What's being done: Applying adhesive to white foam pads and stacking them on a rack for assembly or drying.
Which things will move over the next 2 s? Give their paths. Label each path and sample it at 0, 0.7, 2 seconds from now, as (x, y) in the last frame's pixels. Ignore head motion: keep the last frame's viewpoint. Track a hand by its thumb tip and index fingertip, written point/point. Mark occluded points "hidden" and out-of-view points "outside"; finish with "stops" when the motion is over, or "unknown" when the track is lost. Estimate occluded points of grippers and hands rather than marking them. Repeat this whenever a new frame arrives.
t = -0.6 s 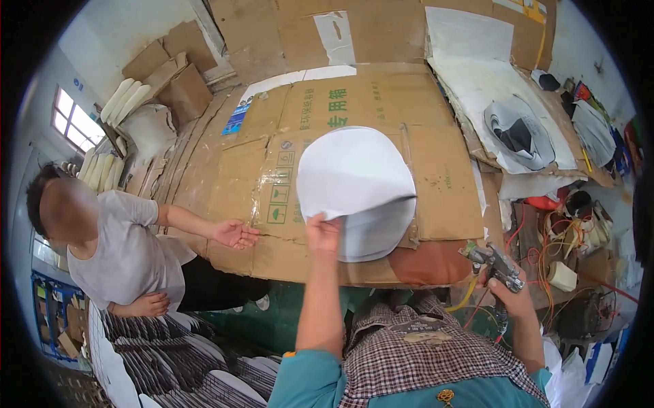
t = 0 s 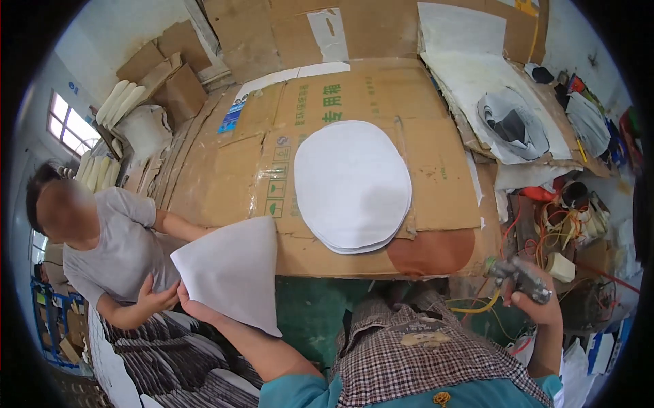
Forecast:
white oval foam pad: (233, 273) (121, 280) hidden
left hand: (186, 282)/(188, 266) (227, 274)/(229, 268) (328, 235)/(317, 232)
right hand: (516, 292)/(515, 256) (495, 304)/(496, 265) (527, 289)/(528, 258)

